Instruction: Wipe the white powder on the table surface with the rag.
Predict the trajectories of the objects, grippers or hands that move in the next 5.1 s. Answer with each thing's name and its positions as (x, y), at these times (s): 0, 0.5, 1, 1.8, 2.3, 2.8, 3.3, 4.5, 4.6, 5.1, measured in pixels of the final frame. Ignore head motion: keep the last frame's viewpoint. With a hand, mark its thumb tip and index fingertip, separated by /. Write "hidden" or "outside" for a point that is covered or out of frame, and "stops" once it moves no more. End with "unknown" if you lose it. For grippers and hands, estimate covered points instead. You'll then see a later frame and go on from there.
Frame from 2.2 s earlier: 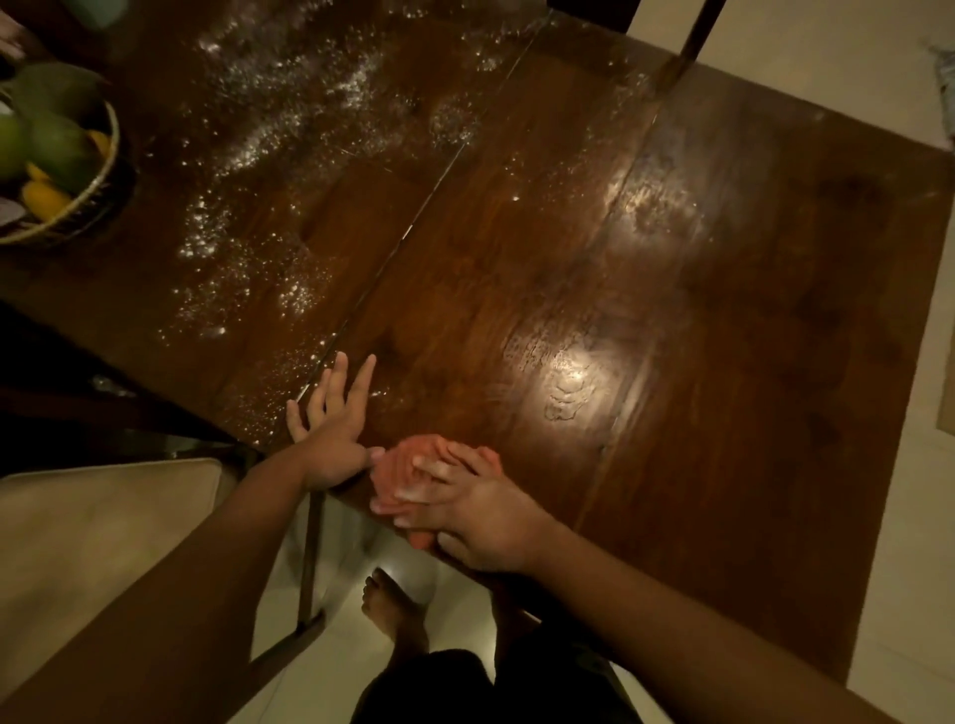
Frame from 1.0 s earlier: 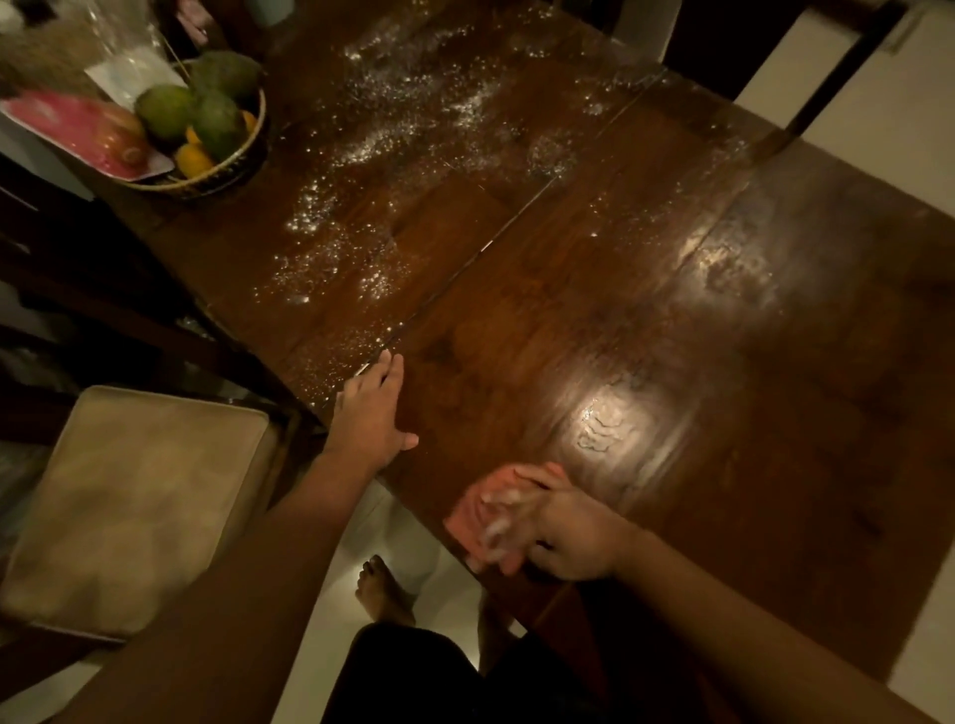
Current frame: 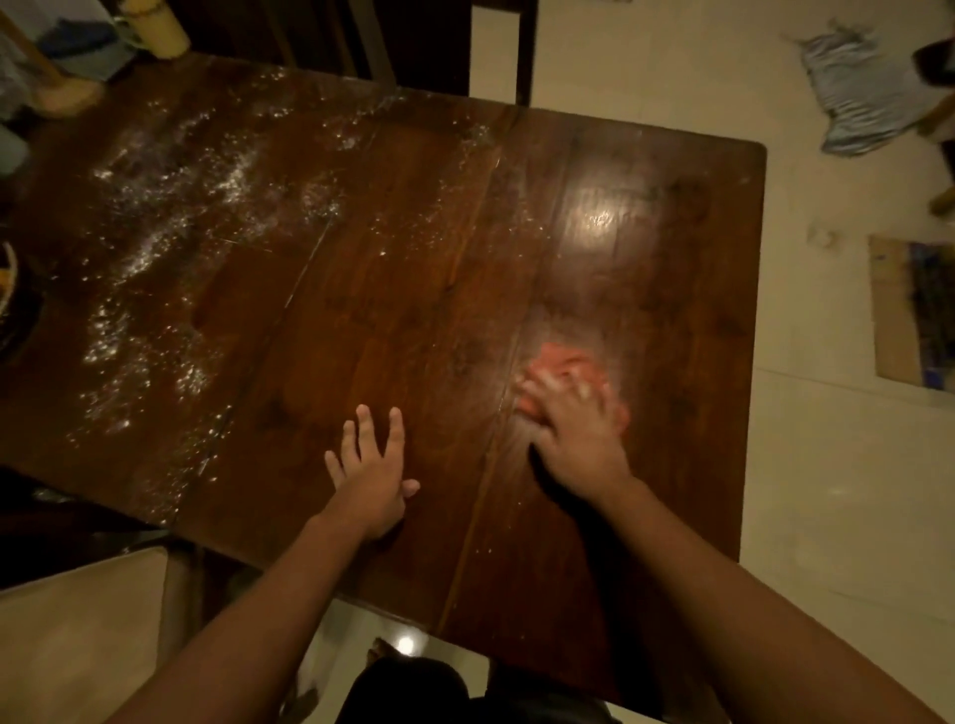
orange-pink rag: (570, 388) (607, 442) (639, 547) (713, 482) (555, 428) (374, 360) (327, 278) (465, 245) (449, 265) (431, 258)
left hand: (412, 476)/(392, 408) (396, 475)/(388, 415) (393, 476)/(387, 416) (392, 478)/(388, 417) (398, 479)/(390, 418) (336, 441)/(310, 389) (332, 447)/(313, 390) (335, 449)/(312, 387) (335, 445)/(312, 386) (324, 438)/(312, 385)
right hand: (534, 430)/(524, 383) (599, 478)/(567, 455) (660, 592)/(623, 587) (708, 521)/(678, 484) (534, 466)/(512, 429) (365, 391)/(337, 379) (321, 295)/(296, 285) (452, 275)/(437, 250) (444, 294)/(424, 278) (438, 290)/(397, 281)

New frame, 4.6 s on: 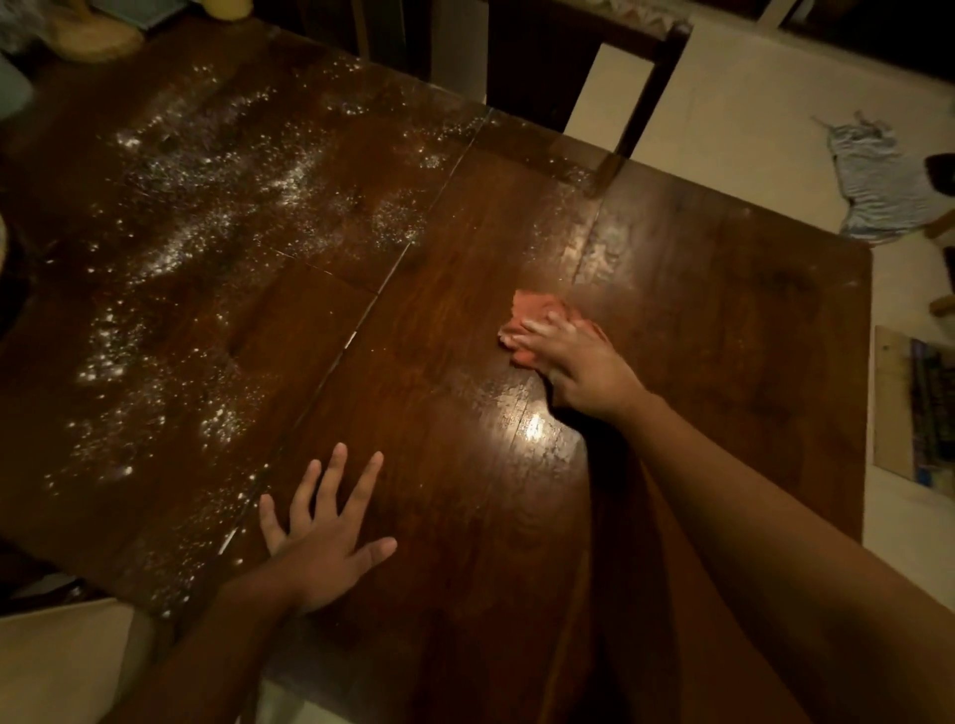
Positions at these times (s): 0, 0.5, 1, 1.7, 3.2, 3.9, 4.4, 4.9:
orange-pink rag: (546, 330) (530, 320) (457, 354) (486, 357) (496, 433) (431, 531) (432, 508) (637, 646)
left hand: (405, 541)/(378, 457) (408, 545)/(379, 455) (405, 545)/(382, 457) (399, 538)/(357, 444) (386, 546)/(347, 439) (305, 544)/(346, 488) (221, 590)/(263, 521) (373, 568)/(418, 514)
right hand: (537, 362)/(513, 337) (531, 357)/(487, 339) (458, 401)/(416, 378) (470, 391)/(447, 368) (484, 459)/(462, 449) (395, 576)/(376, 523) (385, 518)/(389, 476) (603, 647)/(604, 599)

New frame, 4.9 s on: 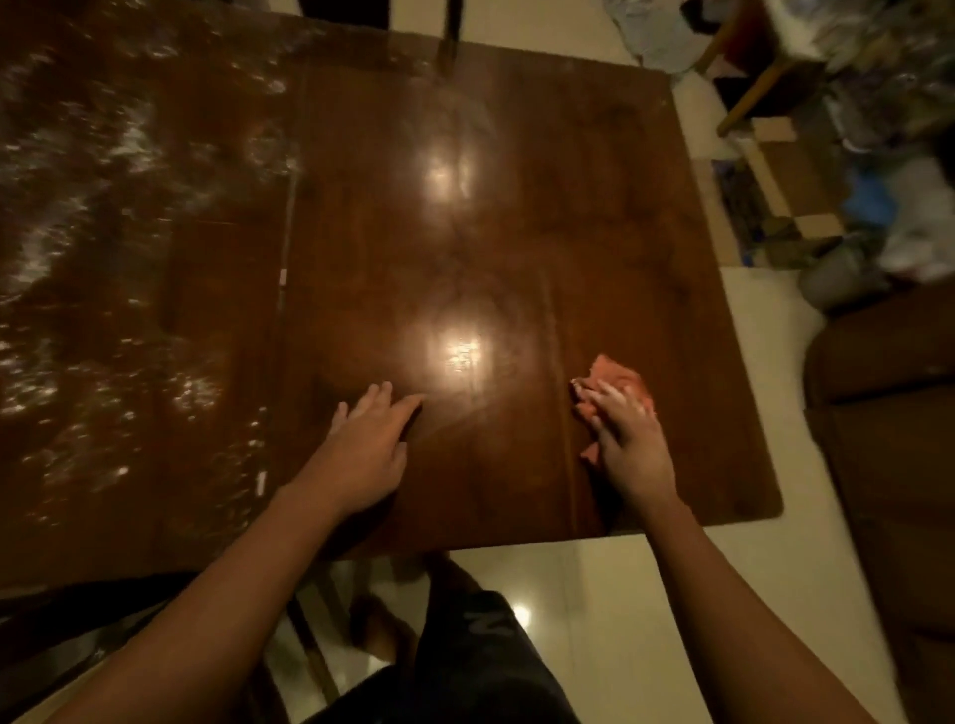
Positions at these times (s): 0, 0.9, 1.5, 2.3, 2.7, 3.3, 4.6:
orange-pink rag: (615, 403) (565, 428) (582, 419) (330, 411) (279, 501) (291, 337) (134, 204)
left hand: (406, 435)/(422, 382) (438, 432)/(444, 383) (456, 432)/(451, 379) (203, 404)/(200, 359) (167, 413)/(165, 365) (201, 377)/(211, 340) (145, 231)/(114, 195)
right hand: (593, 418)/(581, 385) (572, 470)/(542, 440) (572, 465)/(551, 438) (357, 442)/(319, 445) (329, 518)/(276, 540) (281, 374)/(253, 350) (322, 274)/(321, 243)

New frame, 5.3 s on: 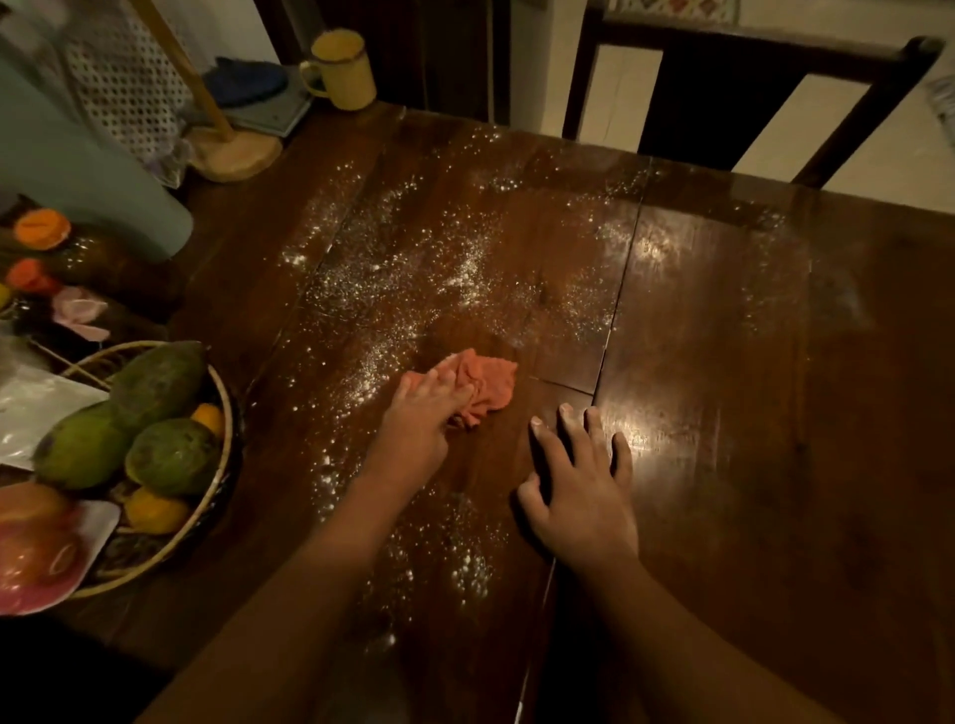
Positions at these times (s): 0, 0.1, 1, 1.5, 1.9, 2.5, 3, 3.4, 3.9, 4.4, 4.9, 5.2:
orange-pink rag: (466, 388) (450, 383) (378, 345) (370, 383) (295, 366) (320, 345) (307, 416) (287, 387) (307, 384) (263, 501) (280, 412) (255, 362)
left hand: (427, 420)/(463, 367) (399, 409)/(446, 362) (329, 372)/(370, 332) (326, 394)/(367, 365) (313, 413)/(283, 355) (309, 384)/(344, 331) (324, 452)/(294, 387) (298, 424)/(270, 371) (283, 416)/(291, 376) (300, 529)/(246, 478) (308, 409)/(274, 385) (286, 343)/(256, 325)

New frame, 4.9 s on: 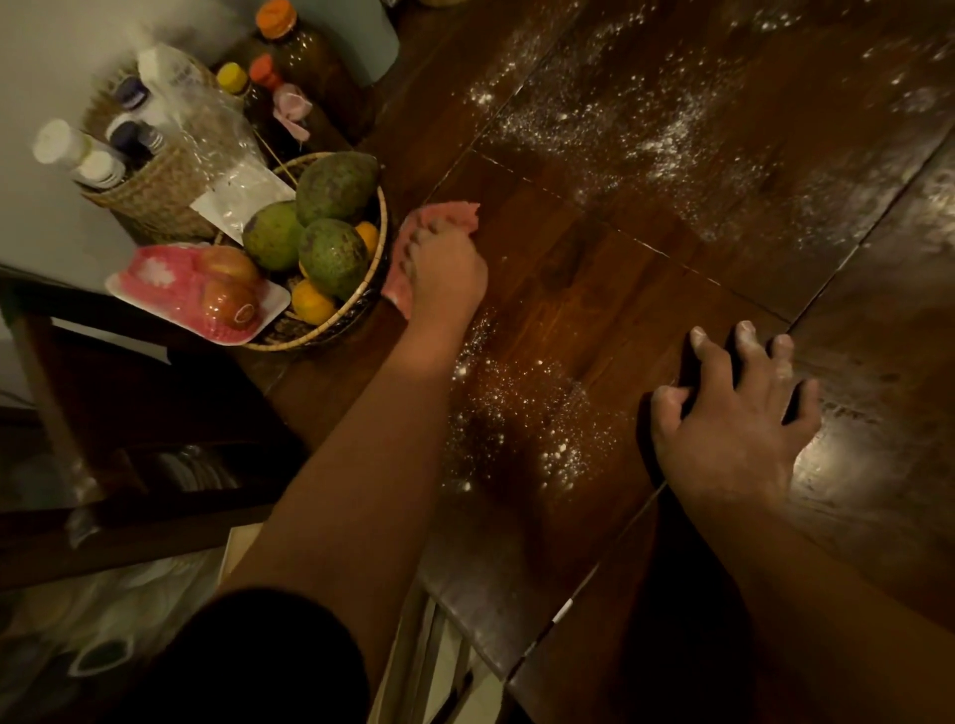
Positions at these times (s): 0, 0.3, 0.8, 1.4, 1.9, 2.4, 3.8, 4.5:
orange-pink rag: (428, 251) (418, 199) (404, 314) (416, 270) (378, 338) (403, 330) (465, 309) (452, 478)
left hand: (453, 254)/(429, 224) (450, 184)/(428, 161) (441, 340)/(393, 289) (444, 278)/(414, 229) (407, 358)/(371, 310) (429, 336)/(425, 287) (482, 333)/(513, 285) (455, 509)/(478, 461)
right hand: (683, 388)/(709, 338) (686, 387)/(712, 340) (685, 386)/(712, 338) (683, 386)/(713, 337) (682, 389)/(712, 339) (641, 402)/(681, 343) (651, 394)/(679, 343) (651, 394)/(681, 344)

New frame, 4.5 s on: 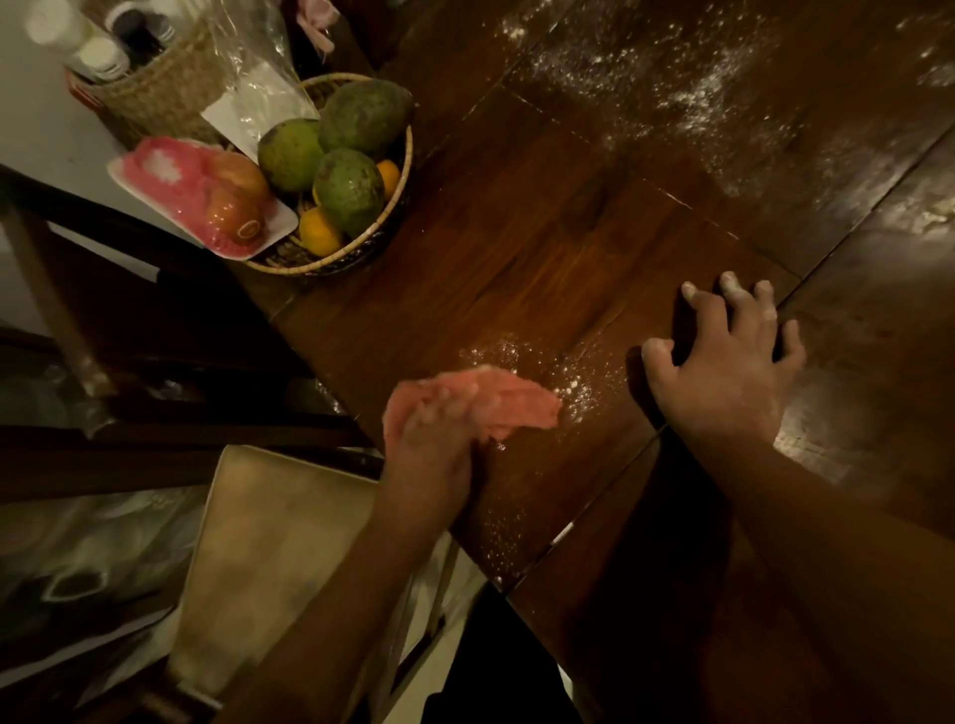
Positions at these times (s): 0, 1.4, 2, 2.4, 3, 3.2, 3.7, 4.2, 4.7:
orange-pink rag: (463, 409) (336, 315) (426, 445) (508, 532) (505, 435) (477, 353) (488, 341) (490, 450) (547, 549)
left hand: (465, 438)/(489, 395) (344, 333)/(340, 287) (425, 487)/(449, 429) (497, 562)/(538, 516) (518, 458)/(562, 431) (508, 361)/(518, 311) (511, 359)/(539, 322) (490, 487)/(538, 485) (557, 607)/(609, 573)
right hand: (663, 338)/(696, 294) (654, 338)/(697, 291) (677, 467)/(679, 402) (691, 554)/(698, 485) (697, 549)/(694, 484) (695, 546)/(696, 483) (694, 542)/(697, 482) (705, 542)/(725, 476) (719, 533)/(756, 469)

